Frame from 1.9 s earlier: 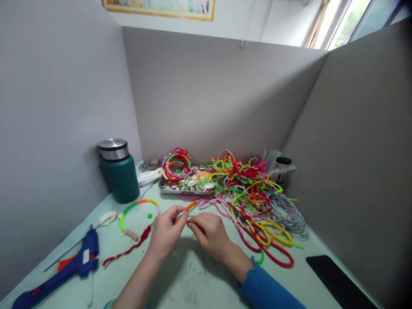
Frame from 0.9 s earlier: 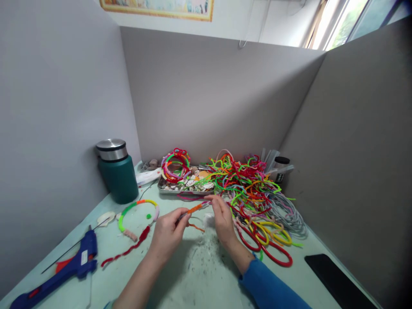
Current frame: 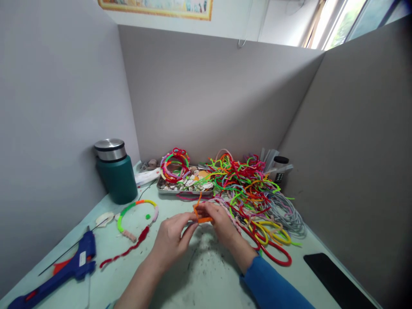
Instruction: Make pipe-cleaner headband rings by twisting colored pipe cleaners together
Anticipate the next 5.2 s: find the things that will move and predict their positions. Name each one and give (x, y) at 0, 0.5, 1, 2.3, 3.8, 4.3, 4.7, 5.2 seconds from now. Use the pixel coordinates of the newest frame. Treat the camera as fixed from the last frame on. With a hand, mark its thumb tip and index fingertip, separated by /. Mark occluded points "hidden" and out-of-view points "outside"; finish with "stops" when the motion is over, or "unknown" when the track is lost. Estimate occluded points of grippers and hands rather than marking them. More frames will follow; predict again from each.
thin headband wrapped with orange pipe cleaner: (203, 220) (203, 221) (199, 218) (196, 210) (204, 222) (199, 216) (191, 207) (190, 205)
left hand: (195, 224)/(199, 222) (195, 223)/(197, 225) (190, 217)/(193, 220) (189, 214)/(192, 213) (196, 222)/(198, 224) (195, 220)/(196, 221) (187, 213)/(188, 215) (184, 208)/(184, 213)
right hand: (207, 201)/(196, 208) (204, 204)/(201, 210) (198, 220)/(193, 221) (215, 201)/(206, 206) (211, 199)/(195, 204) (207, 214)/(193, 205) (198, 232)/(184, 223) (191, 241)/(179, 239)

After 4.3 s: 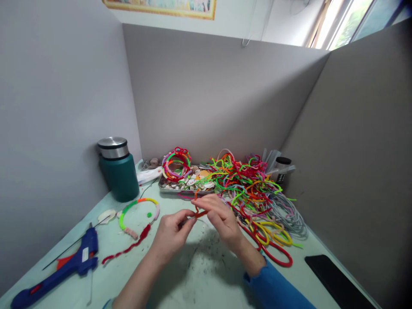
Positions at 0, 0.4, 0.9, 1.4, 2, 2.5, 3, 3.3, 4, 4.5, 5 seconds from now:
thin headband wrapped with orange pipe cleaner: (200, 215) (192, 206) (192, 204) (195, 205) (198, 207) (197, 206) (193, 203) (194, 204) (197, 208) (193, 203) (198, 209)
left hand: (196, 218)/(197, 220) (188, 212)/(189, 214) (186, 207)/(185, 211) (189, 209)/(190, 211) (188, 213)/(194, 209) (188, 213)/(193, 211) (187, 210)/(190, 208) (187, 210)/(189, 207) (192, 214)/(194, 212) (185, 211)/(189, 208) (190, 216)/(194, 209)
right hand: (209, 213)/(194, 204) (199, 231)/(185, 221) (193, 239)/(180, 237) (191, 213)/(187, 219) (195, 210)/(190, 216) (196, 209)/(195, 217) (190, 214)/(192, 222) (189, 216)/(189, 223) (189, 218)/(191, 224) (190, 215)/(190, 214) (199, 207)/(196, 213)

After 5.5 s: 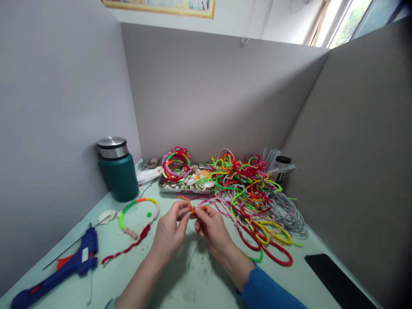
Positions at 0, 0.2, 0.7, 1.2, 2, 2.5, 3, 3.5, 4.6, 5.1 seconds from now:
left hand: (189, 214)/(189, 207) (189, 213)/(190, 211) (191, 213)/(193, 213) (190, 214)/(191, 212) (190, 215)/(192, 209) (191, 213)/(192, 208) (190, 214)/(194, 216) (191, 212)/(187, 222) (193, 216)/(194, 219) (191, 217)/(196, 216)

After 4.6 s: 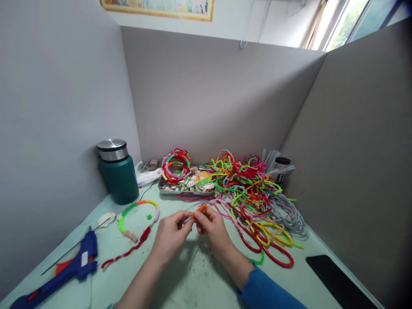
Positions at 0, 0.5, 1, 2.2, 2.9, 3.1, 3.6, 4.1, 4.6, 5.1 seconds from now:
left hand: (193, 218)/(195, 221) (191, 219)/(196, 218) (191, 216)/(188, 213) (191, 213)/(192, 222) (192, 217)/(196, 219) (192, 214)/(196, 222) (193, 213)/(187, 232) (196, 218)/(194, 226) stops

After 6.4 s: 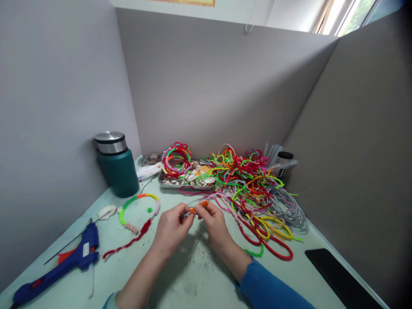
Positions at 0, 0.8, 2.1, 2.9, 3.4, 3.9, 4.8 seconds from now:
left hand: (194, 213)/(191, 218) (191, 214)/(193, 207) (194, 211)/(191, 204) (197, 212)/(194, 209) (196, 211)/(193, 207) (193, 210)/(195, 206) (197, 210)/(194, 210)

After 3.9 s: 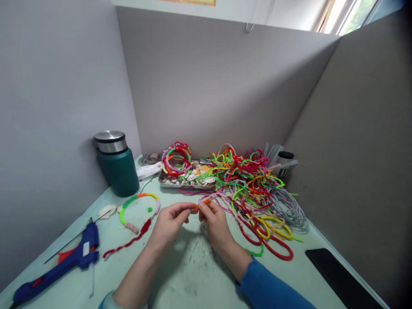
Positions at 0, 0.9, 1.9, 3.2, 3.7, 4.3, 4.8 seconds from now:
right hand: (201, 204)/(199, 211) (200, 205)/(198, 213) (200, 204)/(200, 212) (194, 209)/(192, 211) (194, 209)/(192, 215) (198, 207)/(195, 219) (197, 206)/(194, 217)

